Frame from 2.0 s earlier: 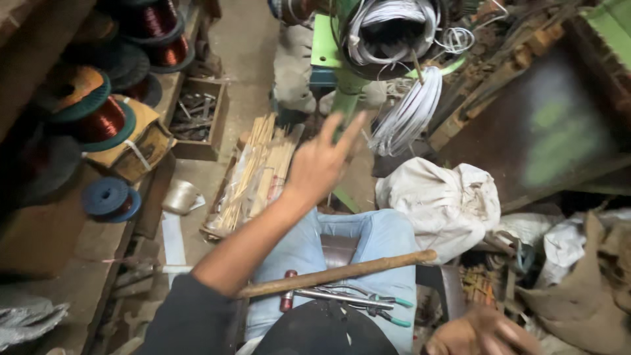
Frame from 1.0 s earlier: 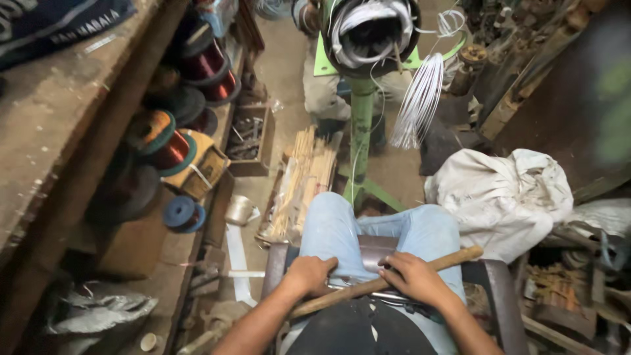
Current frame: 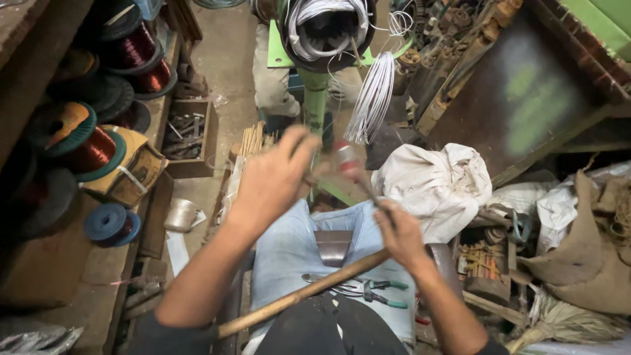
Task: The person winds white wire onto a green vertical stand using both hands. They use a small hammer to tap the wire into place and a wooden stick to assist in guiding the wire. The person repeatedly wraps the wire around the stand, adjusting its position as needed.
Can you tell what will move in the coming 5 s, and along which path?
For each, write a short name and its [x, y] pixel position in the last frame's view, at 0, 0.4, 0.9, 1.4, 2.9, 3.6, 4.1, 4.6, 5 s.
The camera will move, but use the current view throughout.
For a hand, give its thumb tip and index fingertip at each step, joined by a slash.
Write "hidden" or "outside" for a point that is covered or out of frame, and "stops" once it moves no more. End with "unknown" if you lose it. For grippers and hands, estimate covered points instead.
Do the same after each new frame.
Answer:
small red-tipped hammer: [363, 184] [429, 166] [410, 145] [410, 93] [392, 59] [396, 58] [353, 287] [366, 283] [366, 283]
thin bamboo stick: [323, 183] [355, 98] [360, 93] [363, 92] [371, 82] [368, 80] [305, 184] [365, 203] [383, 105]
left hand: [322, 170]/[314, 145] [329, 88]/[339, 46] [345, 80]/[349, 39] [347, 78]/[349, 39] [349, 83]/[353, 50] [347, 79]/[351, 44] [312, 194]/[314, 178] [347, 209]/[354, 199] [299, 80]/[319, 48]
right hand: [377, 214]/[380, 205] [420, 166]/[423, 159] [398, 132]/[401, 125] [420, 139]/[425, 136] [409, 100]/[415, 93] [403, 100]/[408, 93] [380, 305]/[379, 290] [363, 212]/[364, 198] [386, 115]/[401, 110]

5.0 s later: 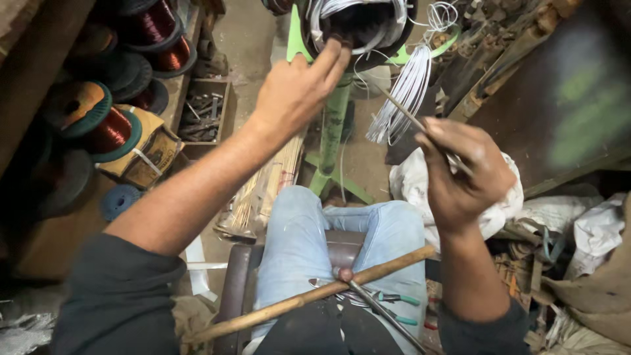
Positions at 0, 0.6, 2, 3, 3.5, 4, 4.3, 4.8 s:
small red-tipped hammer: [375, 304] [375, 304] [375, 304] [375, 304] [377, 274] [381, 274] [408, 220] [401, 81]
long pointed wooden stick: [311, 296] [311, 296] [311, 296] [311, 296] [311, 296] [336, 287] [317, 295] [316, 296]
thin bamboo stick: [414, 121] [379, 56] [342, 63] hidden hidden hidden hidden hidden
left hand: [320, 77]/[345, 43] [322, 64]/[333, 46] unknown
right hand: [417, 134]/[435, 130] [367, 46]/[374, 44] [334, 49]/[341, 38] [342, 177]/[345, 163] [360, 285]/[369, 248] [388, 292]/[394, 285] [407, 218]/[412, 198] [407, 119]/[411, 96]

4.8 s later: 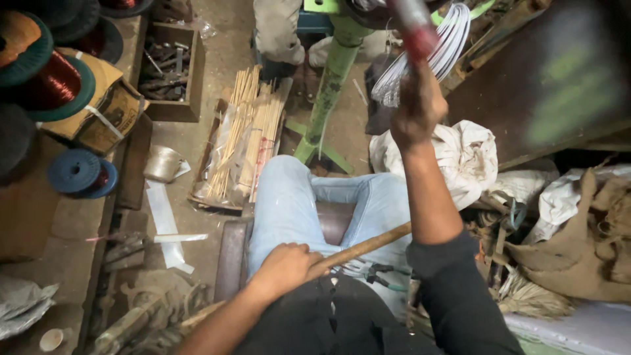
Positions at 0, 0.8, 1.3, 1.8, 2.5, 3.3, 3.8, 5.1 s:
small red-tipped hammer: [418, 47] [408, 33] [405, 42] [470, 191] [389, 284] [390, 226] [379, 226] [345, 249]
long pointed wooden stick: [314, 269] [314, 266] [313, 265] [314, 263] [301, 253] [321, 219] stops
left hand: [327, 273]/[318, 262] [327, 271]/[315, 262] [326, 271]/[313, 262] [325, 266]/[331, 246] [319, 258]/[320, 238] [323, 167]/[320, 165] [318, 182]/[311, 168] [324, 173]/[317, 164]
right hand: [418, 89]/[425, 65] [406, 78]/[414, 53] [389, 72]/[408, 42] [456, 200]/[466, 188] [401, 294]/[398, 279] [388, 244]/[395, 238] [391, 243]/[387, 236] [365, 261]/[359, 259]

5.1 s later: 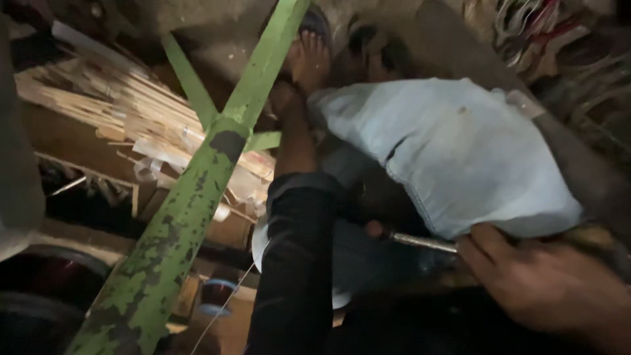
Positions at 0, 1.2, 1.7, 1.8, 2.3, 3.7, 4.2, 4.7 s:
small red-tipped hammer: [439, 245] [413, 228] [420, 184] [428, 196] outside outside outside outside
left hand: [299, 60]/[276, 57] outside outside outside outside outside outside outside
right hand: [484, 276]/[471, 248] [441, 233]/[442, 210] [456, 201]/[459, 171] [459, 210]/[461, 179] outside outside outside outside

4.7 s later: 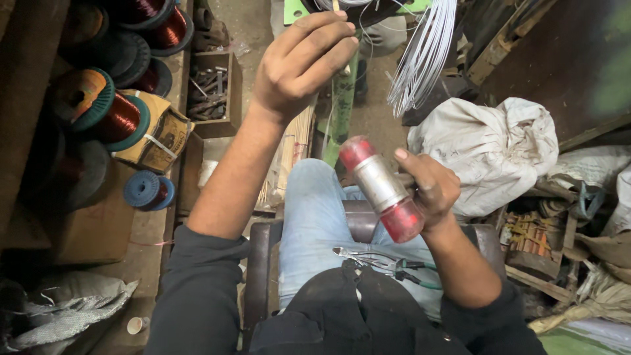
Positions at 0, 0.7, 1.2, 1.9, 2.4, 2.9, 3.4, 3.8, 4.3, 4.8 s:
small red-tipped hammer: [392, 185] [372, 113] [386, 166] [382, 146] [396, 112] [468, 148] [451, 152] [450, 112] [461, 110] [442, 92]
thin bamboo stick: [341, 33] [337, 24] [341, 20] [341, 12] [350, 20] [399, 15] [400, 15] [400, 10] [399, 9] [400, 0]
left hand: [336, 54]/[351, 39] [337, 55]/[346, 35] [340, 48]/[348, 28] [337, 38]/[347, 19] [352, 41]/[359, 21] [398, 44]/[410, 19] [402, 45]/[412, 22] [401, 36]/[412, 12] [401, 30]/[408, 13] [401, 29]/[410, 12]
right hand: [388, 171]/[406, 151] [400, 128]/[401, 113] [387, 128]/[400, 115] [396, 136]/[407, 121] [406, 118]/[418, 100] [459, 156]/[463, 158] [445, 159]/[457, 149] [448, 122]/[457, 130] [443, 105]/[456, 89] [444, 111]/[451, 111]

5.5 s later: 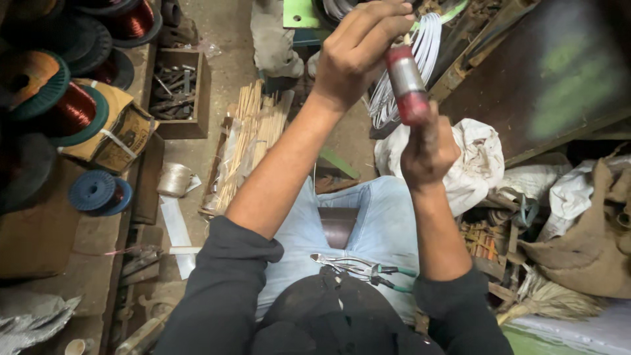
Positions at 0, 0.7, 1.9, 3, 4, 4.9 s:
small red-tipped hammer: [412, 97] [338, 223] [311, 260] [323, 257] stops
thin bamboo stick: [404, 15] [309, 264] [308, 279] stops
coil of white wire: [406, 69] [406, 69] [406, 69] hidden [386, 197] [335, 166]
left hand: [392, 44]/[403, 21] [306, 263]/[311, 260] [355, 37]/[359, 14] unknown
right hand: [418, 123]/[431, 111] [352, 239]/[349, 225] [330, 271]/[321, 256] [344, 229]/[344, 220] [460, 187]/[435, 176] [455, 143]/[440, 136]

